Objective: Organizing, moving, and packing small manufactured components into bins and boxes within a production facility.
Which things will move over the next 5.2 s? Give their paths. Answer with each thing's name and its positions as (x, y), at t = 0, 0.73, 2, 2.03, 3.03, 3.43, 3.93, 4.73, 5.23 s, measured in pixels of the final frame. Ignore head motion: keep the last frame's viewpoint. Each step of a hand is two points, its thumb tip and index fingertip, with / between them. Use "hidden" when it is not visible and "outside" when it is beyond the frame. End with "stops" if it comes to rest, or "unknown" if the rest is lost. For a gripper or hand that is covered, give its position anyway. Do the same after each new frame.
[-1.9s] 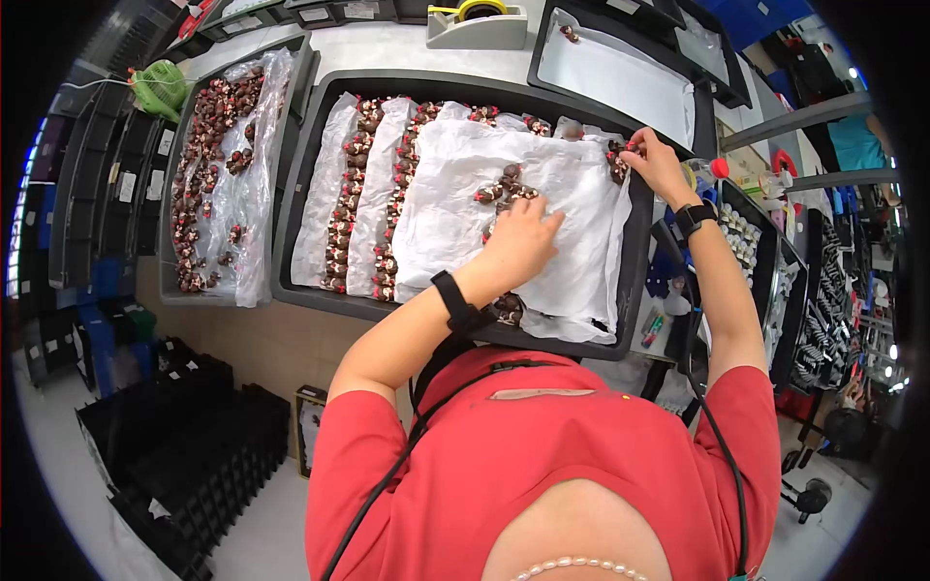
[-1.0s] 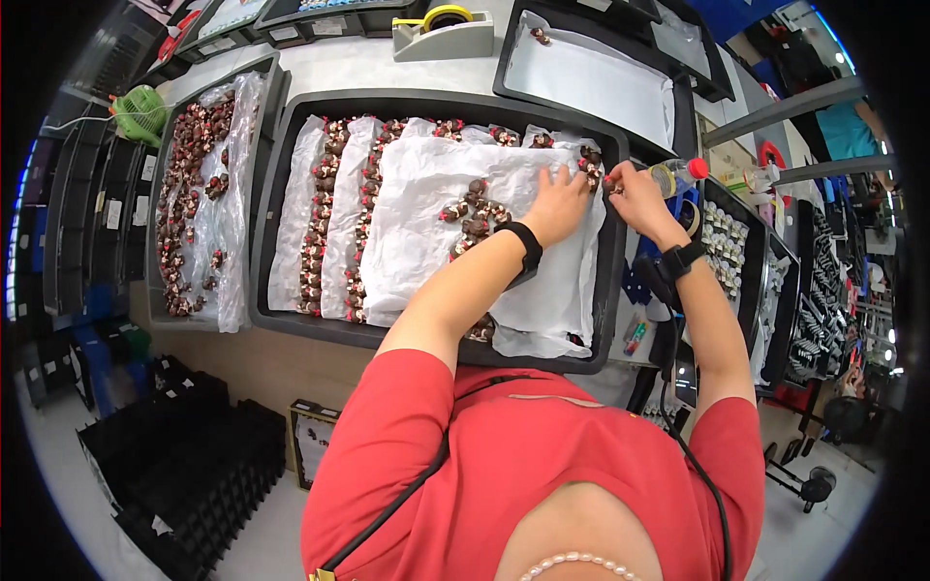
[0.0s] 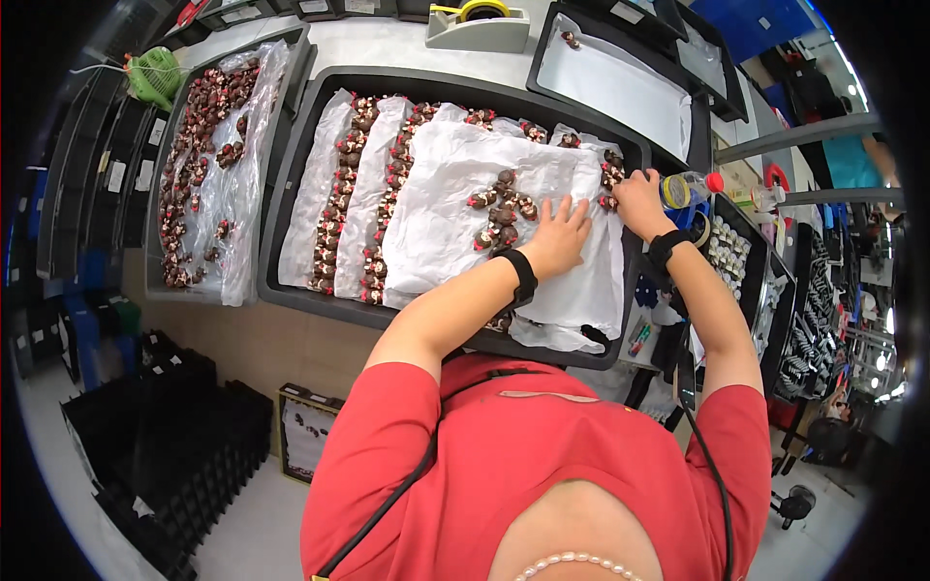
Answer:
small brown and red figurine: (525, 208) (526, 201) (608, 207) (607, 207) (611, 190) hidden hidden hidden hidden
small brown and red figurine: hidden (529, 257) (529, 257) (529, 257) (596, 224) (603, 213) (607, 208) (607, 208) hidden
small brown and red figurine: hidden hidden (519, 239) (519, 239) (523, 231) (530, 223) (609, 227) stops
left hand: (578, 260)/(588, 219) (514, 233)/(505, 184) (515, 245)/(528, 214) (514, 246)/(528, 215) (511, 230)/(522, 215) (518, 226)/(526, 213) (597, 240)/(600, 224) (590, 311)/(599, 288) (557, 336)/(574, 323)
right hand: (625, 199)/(624, 198) (534, 209)/(536, 188) (622, 202)/(620, 193) (620, 203)/(617, 194) (602, 229)/(598, 212) (613, 213)/(611, 198) (615, 240)/(607, 224) (614, 218)/(613, 213) (605, 265)/(603, 266)

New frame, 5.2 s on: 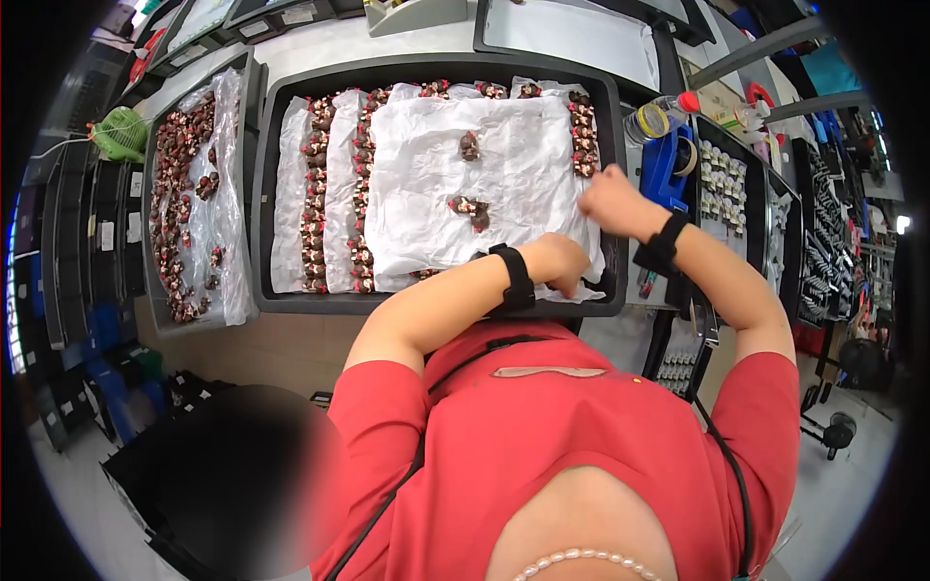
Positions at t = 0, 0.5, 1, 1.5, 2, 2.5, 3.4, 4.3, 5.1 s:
small brown and red figurine: hidden (579, 228) (589, 207) (590, 182) (586, 177) (586, 185) (586, 185) hidden hidden
small brown and red figurine: hidden hidden hidden (546, 250) (542, 254) (570, 236) (588, 207) (588, 199) (588, 196)
small brown and red figurine: hidden hidden hidden hidden hidden (551, 248) (559, 248) (553, 253) (589, 221)
left hand: (561, 292)/(577, 275) (582, 257)/(584, 226) (594, 217)/(582, 202) (563, 232)/(563, 220) (556, 246)/(564, 226) (562, 232)/(570, 209) (564, 235)/(567, 224) (564, 238)/(566, 229) (586, 218)/(598, 220)
right hand: (596, 210)/(594, 212) (602, 246)/(601, 236) (597, 221)/(591, 199) (601, 182)/(599, 177) (594, 180)/(590, 168) (578, 245)/(570, 228) (603, 206)/(601, 199) (600, 200)/(597, 188) (591, 239)/(583, 219)

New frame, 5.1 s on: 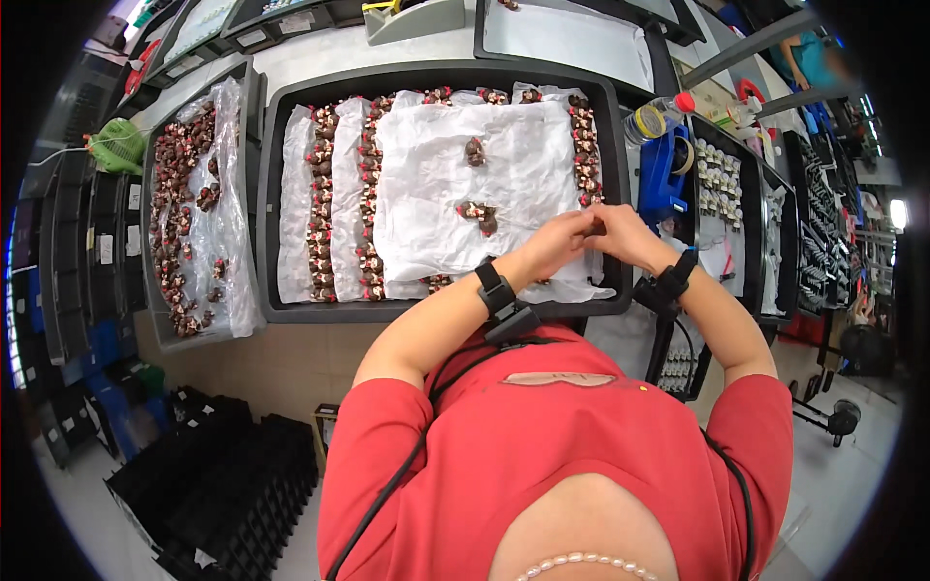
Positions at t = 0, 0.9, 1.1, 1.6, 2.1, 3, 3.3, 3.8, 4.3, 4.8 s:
small brown and red figurine: (475, 151) (480, 145) (515, 155) (589, 222) (595, 210) (595, 210) hidden hidden hidden hidden
small brown and red figurine: (469, 211) (482, 219) (485, 221) (543, 223) (598, 221) (596, 232) hidden hidden hidden hidden
small brown and red figurine: (487, 222) (487, 222) (487, 222) (487, 222) (487, 222) (487, 222) (490, 213) (595, 247) stops
small brown and red figurine: (593, 221) (593, 193) hidden hidden hidden hidden hidden hidden hidden hidden
left hand: (589, 217)/(600, 220) (489, 229)/(491, 209) (484, 224)/(485, 206) (555, 234)/(548, 215) (594, 249)/(597, 237) (554, 262)/(563, 244) (538, 300)/(540, 286) (556, 281)/(560, 264) (554, 270)/(562, 258) (559, 251)/(557, 247)
right hand: (595, 238)/(586, 219) (482, 157)/(489, 145) (523, 169)/(523, 155) (602, 232)/(594, 210) (624, 236)/(625, 217) (605, 229)/(604, 220) (494, 223)/(493, 205) (609, 255)/(596, 235) (601, 251)/(599, 247) (604, 272)/(604, 260)

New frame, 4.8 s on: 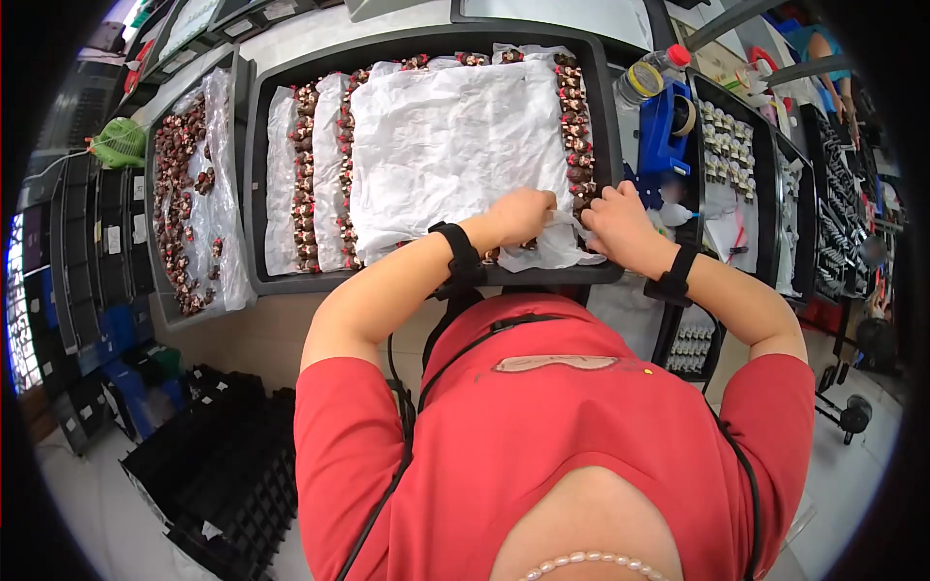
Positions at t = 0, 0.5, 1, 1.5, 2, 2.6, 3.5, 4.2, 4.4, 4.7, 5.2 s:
left hand: (549, 216)/(548, 212) (553, 219)/(557, 209) (558, 255)/(565, 234) (564, 232)/(568, 222) (575, 212)/(574, 197) (579, 217)/(591, 206) (559, 213)/(561, 204) (540, 246)/(566, 239) (533, 242)/(560, 236) (458, 234)/(471, 208) (200, 216)/(200, 209)
right hand: (598, 239)/(598, 226) (611, 229)/(604, 222) (606, 248)/(603, 241) (596, 231)/(593, 223) (593, 233)/(588, 221) (602, 248)/(594, 230) (590, 225)/(583, 213) (604, 251)/(602, 252) (611, 245)/(602, 246) (606, 259)/(597, 259) (477, 230)/(462, 215)

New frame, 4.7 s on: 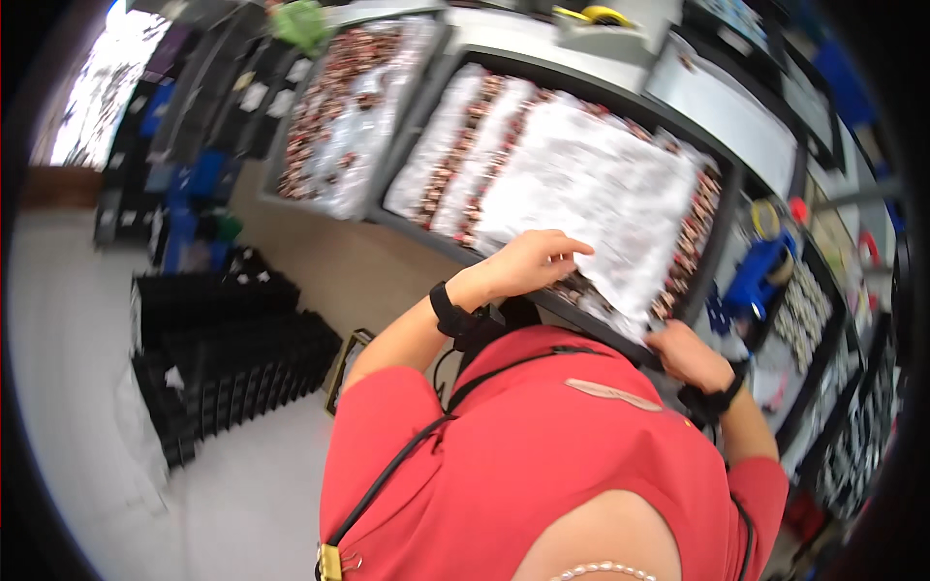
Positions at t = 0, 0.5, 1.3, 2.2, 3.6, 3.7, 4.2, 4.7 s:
small brown and red figurine: hidden hidden (327, 115) (681, 287) (659, 326) (655, 327) (645, 328) (650, 333)
left hand: (561, 266)/(581, 251) (337, 134)/(339, 128) (330, 111)/(326, 110) (675, 281)/(683, 274) (622, 340)/(634, 332) (621, 340)/(632, 332) (616, 348)/(626, 337) (554, 264)/(564, 232)
right hand: (662, 349)/(654, 346) (577, 270)/(571, 253) (546, 298)/(548, 284) (696, 304)/(701, 291) (674, 335)/(681, 326) (671, 334)/(676, 325) (657, 331)/(657, 328) (637, 279)/(639, 268)

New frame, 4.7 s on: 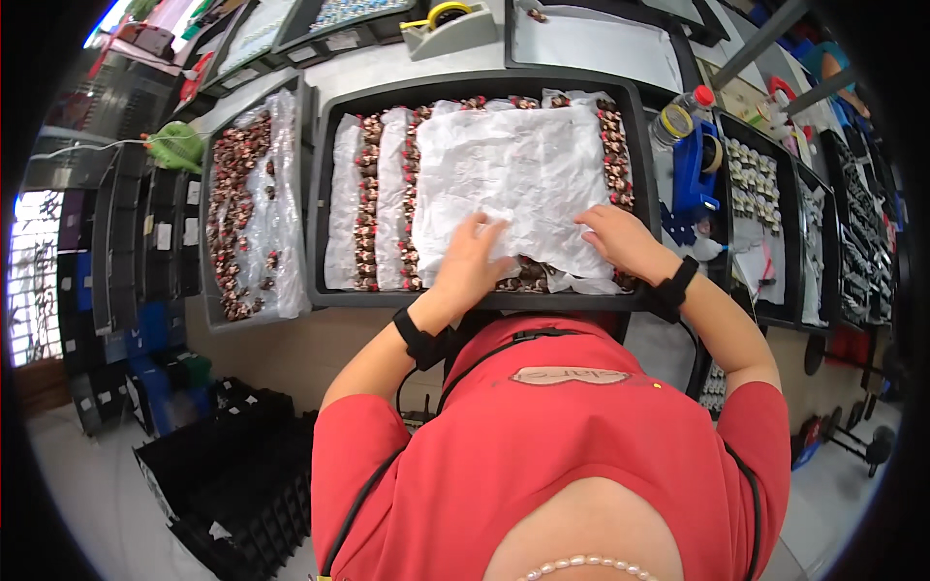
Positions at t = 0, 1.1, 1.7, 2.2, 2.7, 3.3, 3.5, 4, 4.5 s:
handful of brown and red figurines: hidden hidden (266, 189) (279, 164) (280, 184) (234, 224) (250, 205) (478, 204) (484, 159)
few brown and red figurines: hidden hidden hidden hidden hidden hidden hidden (239, 181) (266, 176)
left hand: (505, 261)/(501, 227) (451, 268)/(447, 249) (291, 224)/(291, 220) (304, 185)/(291, 166) (292, 191)/(291, 188) (220, 221)/(227, 202) (227, 202)/(245, 176) (442, 170)/(466, 163) (280, 180)/(272, 172)
right hand: (589, 237)/(587, 226) (501, 163)/(493, 160) (498, 145)/(495, 127) (528, 209)/(528, 194) (500, 207)/(500, 198) (471, 219)/(470, 209) (460, 224)/(459, 215) (500, 166)/(482, 167) (529, 226)/(540, 210)

